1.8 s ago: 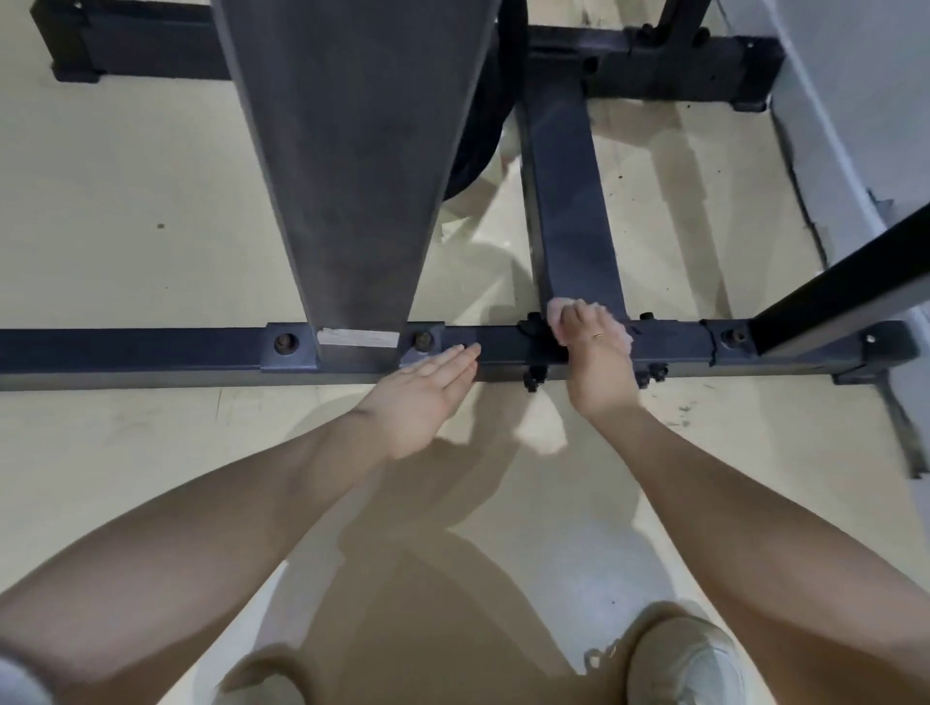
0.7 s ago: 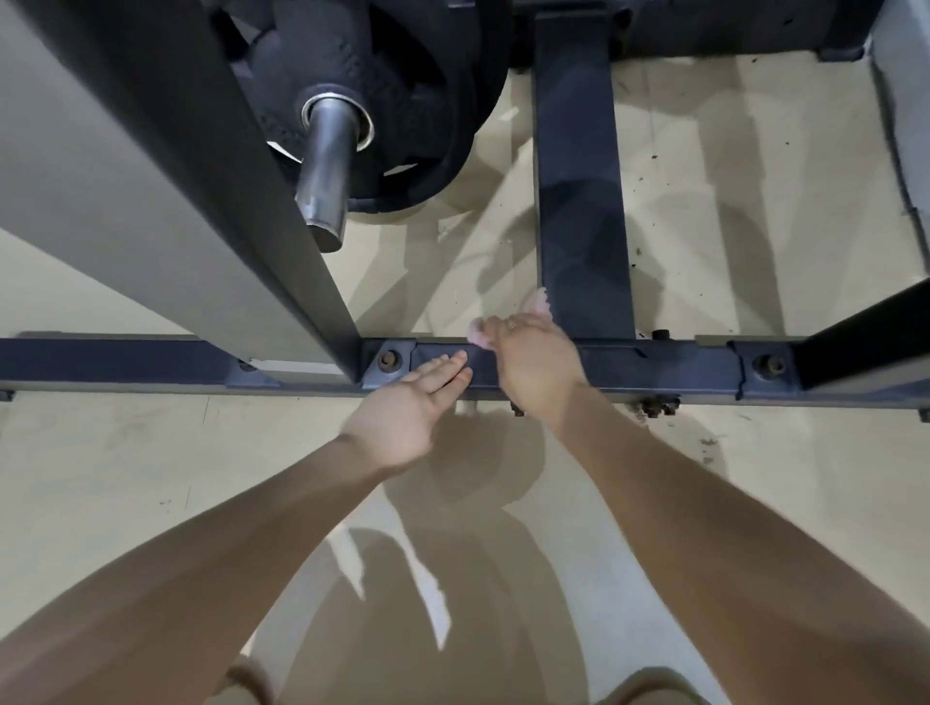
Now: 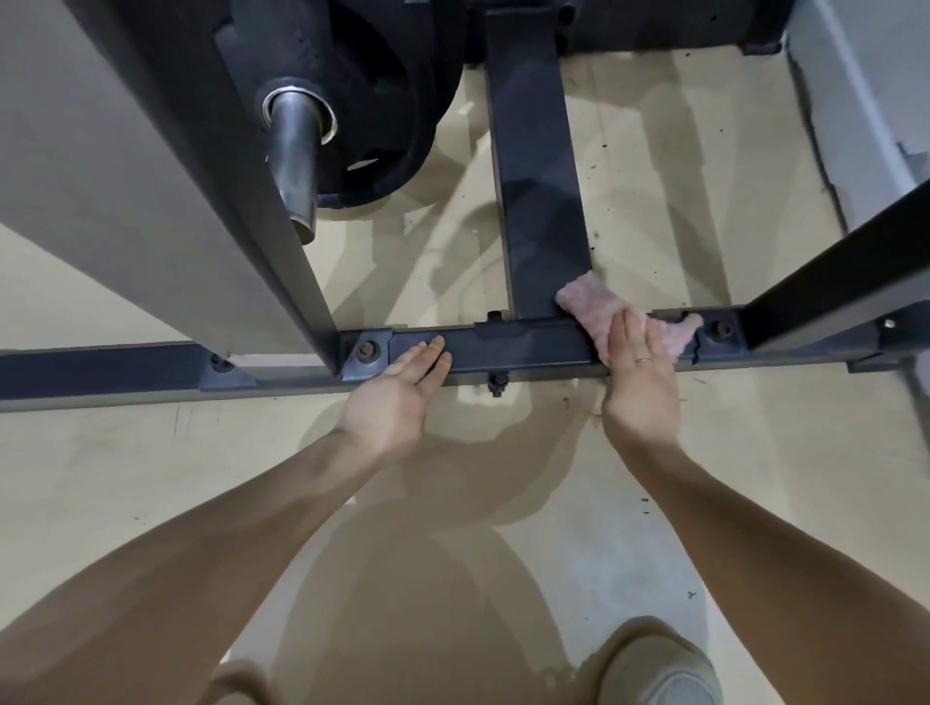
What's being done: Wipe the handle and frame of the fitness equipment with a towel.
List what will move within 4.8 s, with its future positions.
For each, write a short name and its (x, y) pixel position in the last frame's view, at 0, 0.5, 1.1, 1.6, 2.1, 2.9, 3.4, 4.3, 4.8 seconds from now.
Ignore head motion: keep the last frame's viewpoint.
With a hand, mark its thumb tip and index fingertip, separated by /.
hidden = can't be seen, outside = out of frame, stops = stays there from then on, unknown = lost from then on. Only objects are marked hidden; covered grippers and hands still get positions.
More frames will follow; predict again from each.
pink towel: (610, 318) (506, 346) (391, 381) (478, 382) (581, 326) (660, 313) (622, 332) (661, 344) (650, 351)
left hand: (409, 390)/(448, 332) (360, 421)/(412, 368) unknown
right hand: (627, 367)/(626, 314) (519, 403)/(506, 382) (395, 388)/(413, 369) (479, 384)/(476, 371) (547, 372)/(567, 330) (646, 357)/(668, 307) (617, 409)/(611, 348) (648, 384)/(656, 335) (658, 383)/(657, 334)

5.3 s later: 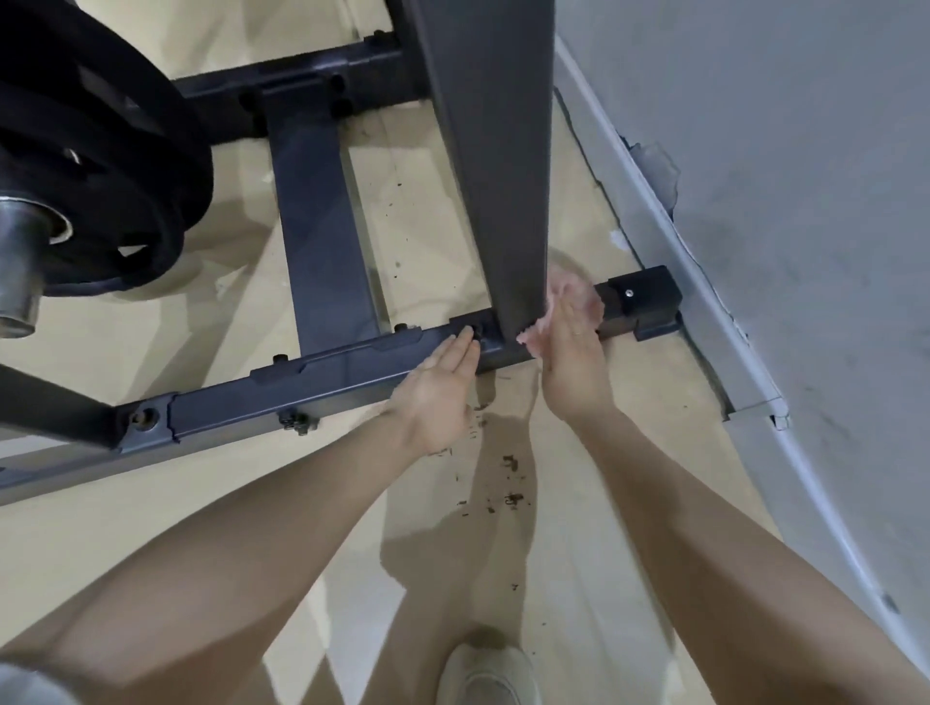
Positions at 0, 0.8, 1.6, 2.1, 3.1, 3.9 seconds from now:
pink towel: (567, 305) (592, 304) (590, 294) (650, 385) (589, 282) (613, 281)
left hand: (457, 388)/(472, 325) (473, 367)/(495, 317) (501, 363)/(521, 347) (519, 401)/(576, 368) (551, 340)/(539, 332) (572, 340)/(575, 306)
right hand: (553, 342)/(541, 290) (581, 338)/(583, 299) (603, 315)/(600, 274) (674, 409)/(648, 385) (578, 303)/(551, 287) (622, 293)/(598, 262)

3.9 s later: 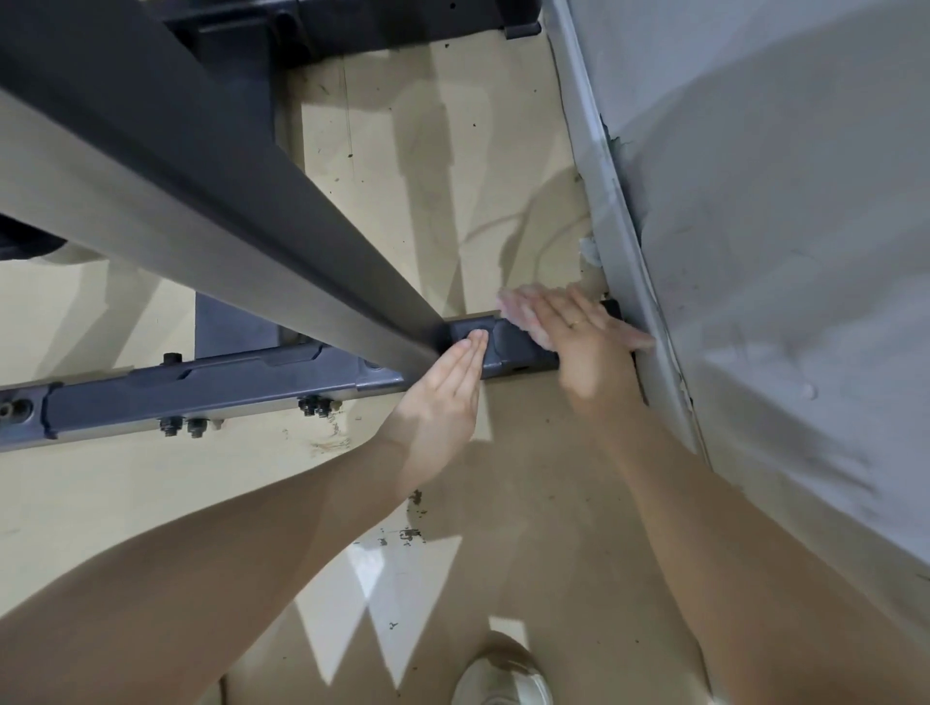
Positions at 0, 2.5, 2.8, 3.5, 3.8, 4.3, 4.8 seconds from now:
pink towel: (552, 311) (279, 414) (192, 308) (215, 328) (240, 317) (218, 285) (228, 257)
left hand: (471, 390)/(491, 343) (148, 427)/(181, 357) (153, 411)/(140, 335) (178, 388)/(183, 350) (192, 370)/(202, 342) (194, 373)/(199, 351) (180, 372)/(188, 346)
right hand: (560, 328)/(540, 285) (271, 394)/(273, 417) (219, 364)/(210, 322) (195, 337)/(234, 292) (247, 342)/(221, 287) (205, 331)/(197, 313) (198, 286)/(206, 256)

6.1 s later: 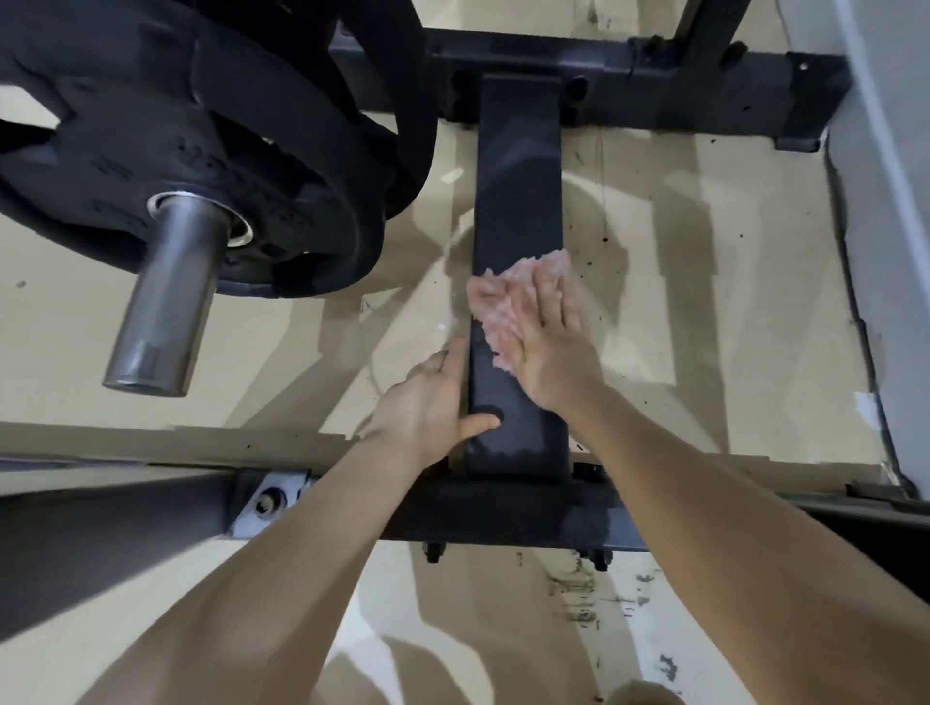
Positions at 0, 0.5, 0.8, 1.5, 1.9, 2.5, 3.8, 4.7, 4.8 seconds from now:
pink towel: (516, 298) (529, 322) (520, 284) (512, 166) (495, 109) (490, 110) (520, 204) (506, 315) (508, 365)
left hand: (499, 410)/(460, 322) (495, 375)/(475, 308) (492, 377)/(476, 312) (510, 263)/(496, 222) (509, 264)/(496, 217) (509, 261)/(484, 208) (444, 262)/(457, 242) (462, 423)/(462, 373) (475, 450)/(476, 401)
right hand: (508, 319)/(524, 268) (515, 346)/(553, 285) (510, 315)/(550, 257) (498, 192)/(494, 156) (465, 154)/(467, 146) (463, 137)/(464, 116) (484, 234)/(488, 189) (465, 348)/(535, 285) (465, 395)/(531, 321)

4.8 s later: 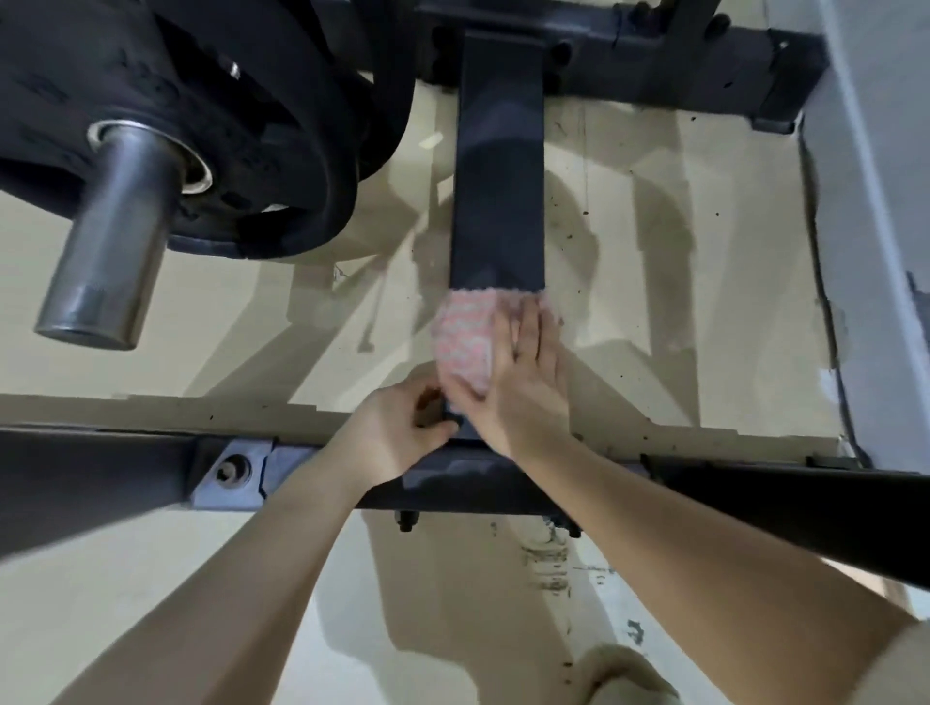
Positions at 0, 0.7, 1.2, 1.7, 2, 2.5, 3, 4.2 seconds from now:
pink towel: (487, 334) (512, 346) (603, 451) outside outside hidden hidden hidden
left hand: (453, 420)/(454, 371) (459, 450)/(441, 391) (605, 422)/(592, 291) unknown
right hand: (442, 364)/(510, 289) (519, 398)/(537, 338) (627, 459)/(606, 424) outside unknown

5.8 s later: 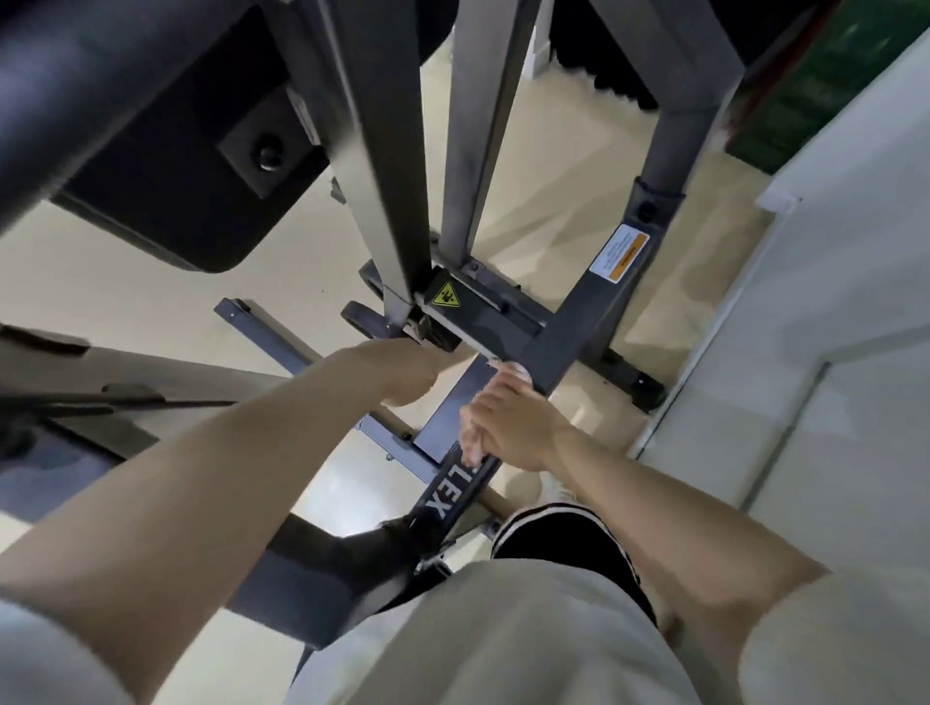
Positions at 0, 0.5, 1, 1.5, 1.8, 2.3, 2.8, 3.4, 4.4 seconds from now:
pink towel: (501, 390) (530, 371) (562, 351) (591, 297) (610, 259) (616, 257) (587, 311) (575, 321) (528, 371)

